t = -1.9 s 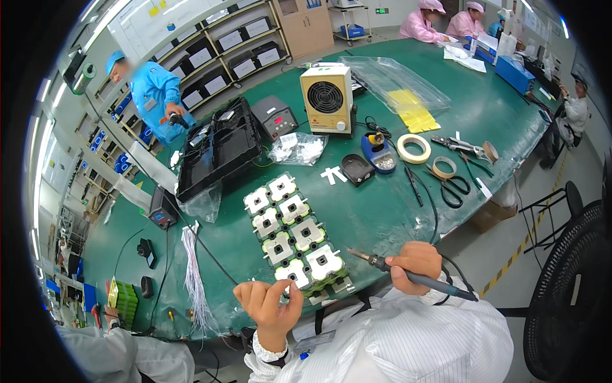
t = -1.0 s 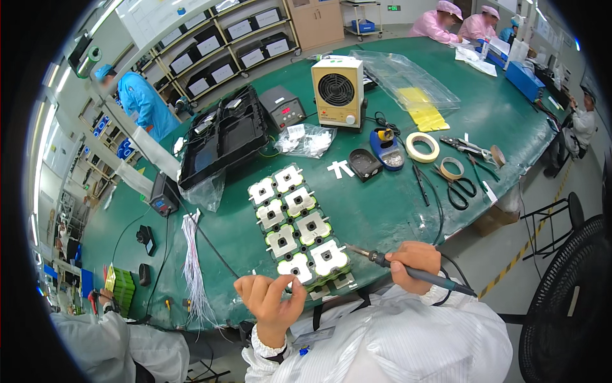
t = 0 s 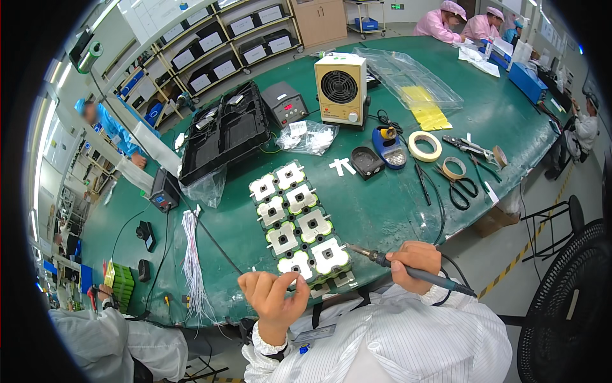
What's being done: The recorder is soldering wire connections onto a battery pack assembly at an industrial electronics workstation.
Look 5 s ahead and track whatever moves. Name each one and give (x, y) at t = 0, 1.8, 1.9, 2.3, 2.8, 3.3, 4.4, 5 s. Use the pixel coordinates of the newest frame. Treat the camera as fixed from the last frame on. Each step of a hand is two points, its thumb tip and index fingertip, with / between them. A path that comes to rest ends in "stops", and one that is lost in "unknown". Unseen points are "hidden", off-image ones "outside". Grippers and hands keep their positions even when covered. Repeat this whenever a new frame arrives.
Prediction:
soldering iron: (409, 270) (416, 263) (415, 262) (414, 275) (407, 274) (409, 273) (393, 241) (389, 238)
solder wire in black sleeve: (242, 275) (245, 274) (245, 275) (245, 267) (246, 266) (253, 260) (233, 217) (242, 215)
left hand: (295, 279)/(294, 278) (302, 273)/(300, 274) (302, 274)/(300, 274) (300, 273)/(300, 273) (301, 273)/(300, 274) (308, 269)/(307, 270) (285, 227)/(282, 229) (294, 224)/(291, 225)
right hand: (391, 264)/(390, 257) (407, 255)/(406, 248) (405, 256)/(404, 248) (398, 268)/(398, 261) (392, 266)/(390, 259) (391, 265)/(390, 259) (370, 231)/(369, 226) (370, 229)/(370, 225)

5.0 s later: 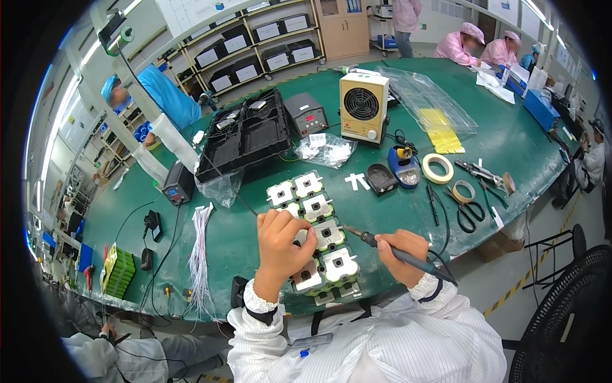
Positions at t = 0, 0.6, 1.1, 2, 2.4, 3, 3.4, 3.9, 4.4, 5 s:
soldering iron: (398, 253) (397, 254) (396, 253) (387, 225) (384, 224) (384, 220) (382, 219) (399, 205) (395, 205) (397, 187)
solder wire in black sleeve: (259, 216) (262, 215) (254, 210) (257, 193) (261, 189) (268, 189) (236, 183) (211, 185) (196, 197) (202, 198)
left hand: (309, 231)/(306, 232) (312, 230)/(309, 230) (302, 227)/(301, 225) (299, 201)/(297, 199) (304, 201)/(301, 200) (310, 201)/(307, 200) (279, 191)/(277, 191) (246, 193)/(244, 191) (230, 193)/(227, 193) (238, 187)/(230, 182)
right hand: (380, 243)/(381, 239) (379, 243)/(378, 238) (380, 243)/(378, 238) (369, 209)/(368, 210) (368, 211)/(367, 212) (368, 207)/(367, 209) (366, 207)/(366, 209) (392, 195)/(394, 189) (393, 201)/(392, 189) (395, 188)/(399, 183)

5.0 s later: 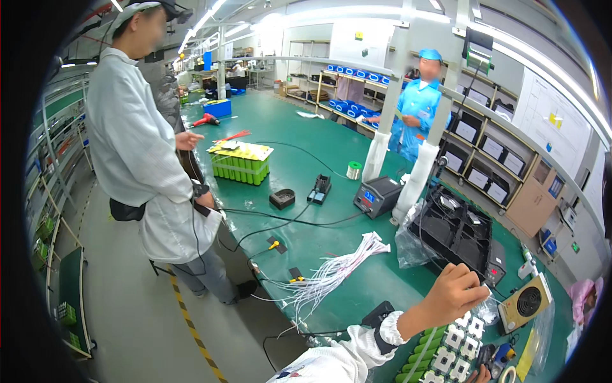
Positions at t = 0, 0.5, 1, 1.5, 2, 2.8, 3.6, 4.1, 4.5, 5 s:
soldering iron: (481, 369) (485, 362) (481, 363) (482, 359) (482, 362) (480, 364) (482, 376) (480, 373) (500, 362) (513, 372)
solder wire in black sleeve: (447, 269) (446, 267) (434, 264) (435, 270) (443, 249) (463, 261) (449, 275) (442, 269) (448, 272) (435, 269)
left hand: (481, 299)/(485, 293) (473, 285)/(478, 278) (472, 276)/(473, 274) (454, 272)/(451, 268) (439, 250)/(443, 257) (455, 266)/(464, 266) (480, 296)/(483, 292) (478, 292)/(482, 287) (480, 290)/(482, 285) (475, 289)/(476, 287)

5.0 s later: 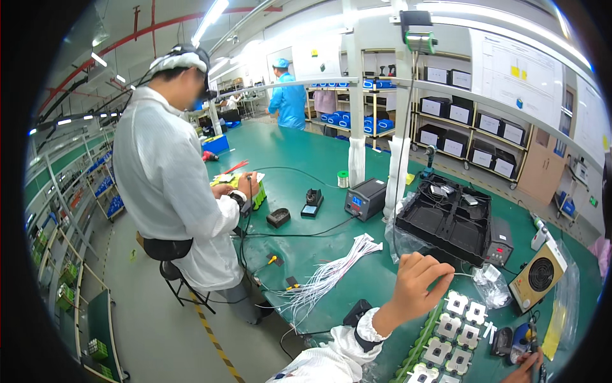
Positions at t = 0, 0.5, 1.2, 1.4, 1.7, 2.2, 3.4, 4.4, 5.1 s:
soldering iron: (535, 354) (519, 354) (505, 353) (502, 352) (502, 350) (503, 350) (503, 351) (504, 352) (510, 365)
solder wire in black sleeve: (401, 259) (441, 257) (465, 260) (464, 260) (465, 258) (464, 262) (464, 267) (465, 262) (412, 252)
left hand: (451, 273)/(451, 271) (459, 294)/(464, 294) (480, 294)/(482, 293) (479, 295)/(482, 294) (479, 296)/(481, 295) (480, 297)/(481, 296) (480, 300)/(481, 300) (480, 298)/(482, 297) (433, 278)/(435, 277)
right hand: (507, 357)/(512, 351) (517, 343)/(525, 333) (507, 334)/(503, 341) (504, 333)/(501, 339) (503, 334)/(499, 341) (505, 333)/(500, 343) (505, 334)/(500, 342) (506, 335)/(502, 340) (513, 351)/(519, 344)

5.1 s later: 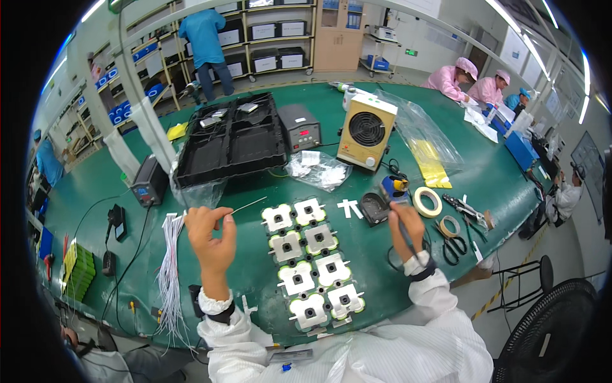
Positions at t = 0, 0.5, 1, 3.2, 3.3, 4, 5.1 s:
soldering iron: (403, 228) (327, 204) (315, 211) (321, 221) (324, 224) (327, 247) (337, 246)
solder wire in black sleeve: (187, 213) (198, 244) (198, 244) (203, 247) (204, 247) (209, 249) (212, 281)
left hand: (230, 218)/(229, 216) (239, 243)/(236, 245) (239, 245)/(235, 247) (246, 258)/(241, 259) (248, 260)/(242, 261) (252, 265)/(245, 264) (256, 292)/(253, 290)
right hand: (392, 214)/(393, 205) (309, 201)/(309, 202) (297, 210)/(295, 209) (315, 219)/(313, 218) (317, 222)/(315, 222) (314, 247)/(313, 245) (332, 245)/(331, 245)

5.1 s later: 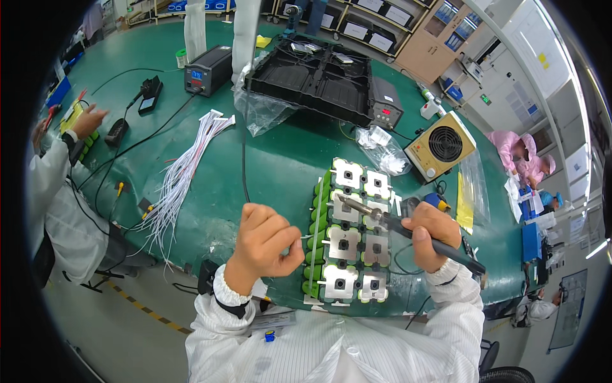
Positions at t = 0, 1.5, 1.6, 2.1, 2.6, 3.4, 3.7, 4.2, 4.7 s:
soldering iron: (409, 233) (395, 262) (396, 262) (405, 260) (448, 240) (420, 248) (443, 258) (458, 257) (425, 223)
solder wire in black sleeve: (249, 203) (263, 212) (259, 211) (261, 211) (209, 235) (230, 266) (233, 283) (221, 262) (229, 272)
left hand: (292, 237)/(293, 235) (301, 245)/(302, 243) (297, 245)/(298, 243) (302, 243)/(302, 242) (279, 251)/(283, 252) (271, 276)/(274, 278) (276, 292)/(279, 294) (283, 270)/(286, 270) (273, 267)/(273, 270)
right hand: (408, 229)/(401, 228) (390, 256)/(386, 256) (392, 256)/(387, 256) (401, 255)/(398, 256) (457, 236)/(447, 231) (420, 238)/(423, 232) (445, 251)/(444, 242) (461, 251)/(451, 245) (423, 215)/(409, 216)

